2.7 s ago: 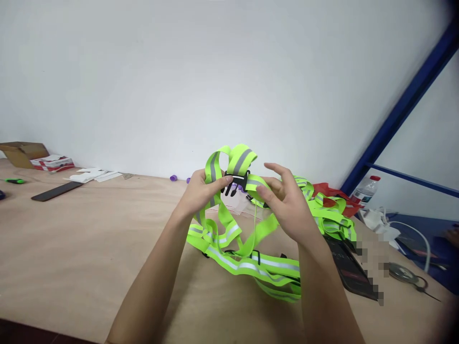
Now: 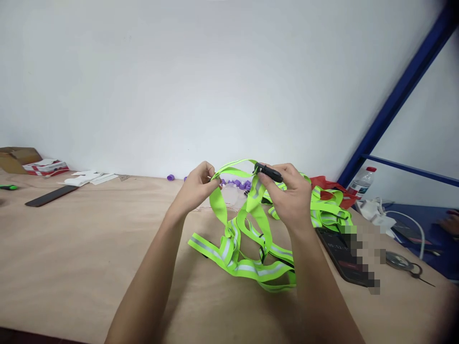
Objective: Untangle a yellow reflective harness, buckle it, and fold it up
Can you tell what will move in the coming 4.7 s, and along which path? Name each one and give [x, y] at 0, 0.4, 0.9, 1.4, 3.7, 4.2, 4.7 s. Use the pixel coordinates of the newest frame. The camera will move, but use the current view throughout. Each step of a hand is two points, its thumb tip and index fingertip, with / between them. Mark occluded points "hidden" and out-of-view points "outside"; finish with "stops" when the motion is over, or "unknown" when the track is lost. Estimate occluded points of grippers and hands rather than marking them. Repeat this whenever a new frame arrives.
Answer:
yellow reflective harness: [242, 234] [236, 242] [234, 241] [230, 240] [229, 209] [224, 231] [226, 269]
right hand: [261, 174]/[257, 167] [238, 189]/[229, 185] [240, 191]/[240, 195] [238, 190]/[237, 179] [388, 181]/[398, 184] [349, 236]/[351, 231] outside/[287, 335]

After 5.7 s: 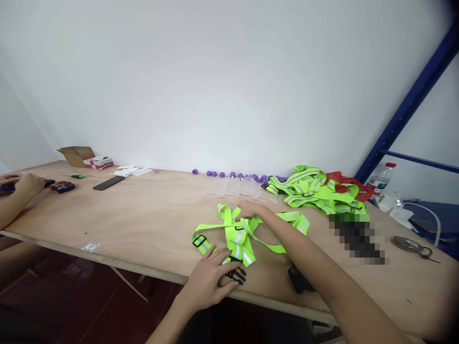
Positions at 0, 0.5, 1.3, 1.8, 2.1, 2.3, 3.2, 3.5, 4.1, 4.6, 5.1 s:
yellow reflective harness: [240, 234] [250, 215] [254, 227] [257, 225] [256, 227] [258, 226] [260, 227] [261, 224] [260, 196] [267, 205] [242, 190]
left hand: [235, 284]/[243, 265] [235, 294]/[241, 271] [237, 283]/[240, 263] [225, 224]/[229, 223] [246, 197]/[244, 198] [252, 197]/[248, 193] [239, 163]/[238, 168] [239, 166]/[238, 164] [224, 115]/[217, 123] [220, 130]/[220, 139] [201, 99]/[201, 88]

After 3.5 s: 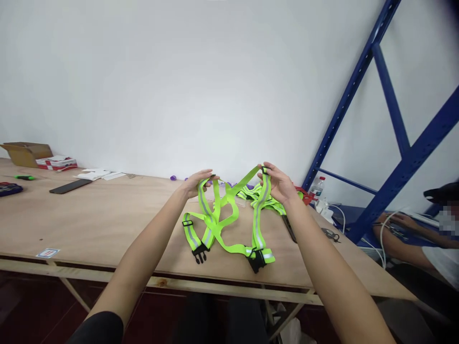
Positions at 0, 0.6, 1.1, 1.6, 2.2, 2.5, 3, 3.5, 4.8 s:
yellow reflective harness: [227, 218] [223, 192] [228, 200] [209, 187] [224, 181] [229, 182] [223, 187] [224, 189] [217, 225]
left hand: [212, 172]/[212, 170] [200, 134]/[195, 138] [197, 143]/[198, 150] [184, 122]/[185, 114] [157, 83]/[160, 61] [168, 95]/[173, 61] [166, 99]/[174, 78] unknown
right hand: [266, 170]/[267, 163] [292, 132]/[293, 125] [280, 146]/[282, 137] [275, 145]/[279, 142] [288, 157]/[290, 154] [289, 164]/[291, 161] [283, 170]/[285, 167] [294, 160]/[294, 157] [228, 221]/[237, 223]

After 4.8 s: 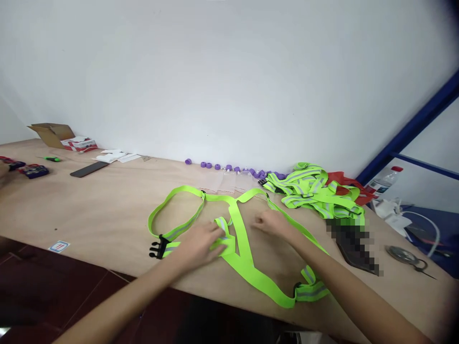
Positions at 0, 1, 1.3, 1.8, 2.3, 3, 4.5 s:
yellow reflective harness: [238, 234] [237, 234] [239, 239] [243, 238] [240, 249] [241, 255] [232, 253]
left hand: [223, 241]/[224, 237] [207, 264]/[222, 249] [203, 265]/[218, 255] [226, 253]/[223, 248] [188, 263]/[170, 257] [228, 287]/[230, 289] [248, 320]/[272, 303]
right hand: [251, 222]/[263, 227] [242, 206]/[244, 204] [255, 211]/[255, 205] [282, 277]/[272, 270] [300, 279]/[324, 285] [371, 289]/[372, 294] [392, 273]/[398, 277]

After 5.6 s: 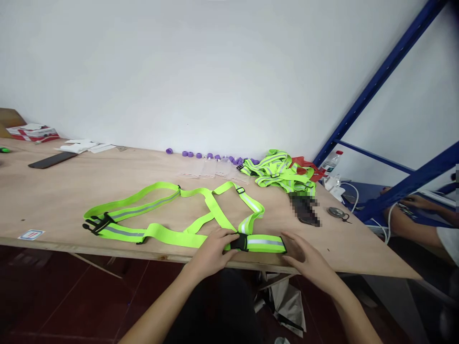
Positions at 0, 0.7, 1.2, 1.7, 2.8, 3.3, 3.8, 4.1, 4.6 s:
yellow reflective harness: [204, 220] [205, 220] [202, 220] [206, 219] [217, 219] stops
left hand: [237, 251]/[242, 238] [234, 250]/[237, 237] [110, 220]/[99, 217] [101, 215]/[100, 216] [197, 248]/[194, 238] [201, 247]/[202, 233] [213, 242]/[214, 231] stops
right hand: [284, 251]/[281, 232] [283, 250]/[277, 238] [251, 248]/[248, 240] [225, 248]/[221, 246] [252, 248]/[252, 231] [248, 243]/[246, 227] [245, 241]/[244, 224] [243, 244]/[244, 228] [243, 243]/[247, 228]

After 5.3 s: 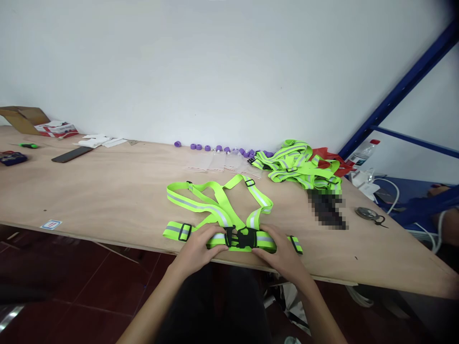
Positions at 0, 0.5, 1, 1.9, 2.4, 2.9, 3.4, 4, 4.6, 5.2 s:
left hand: [227, 246]/[226, 235] [234, 243]/[232, 232] [183, 239]/[185, 221] [182, 242]/[193, 226] [184, 242]/[198, 225] [180, 240]/[191, 220] [179, 241]/[188, 221] [175, 246]/[184, 227] [199, 260]/[213, 244] [248, 275]/[258, 265]
right hand: [253, 245]/[256, 227] [251, 243]/[254, 227] [297, 252]/[296, 229] [303, 251]/[292, 240] [300, 239]/[292, 225] [298, 250]/[287, 233] [304, 251]/[295, 235] [306, 259]/[295, 241] [305, 265]/[288, 240] [288, 272]/[285, 241]

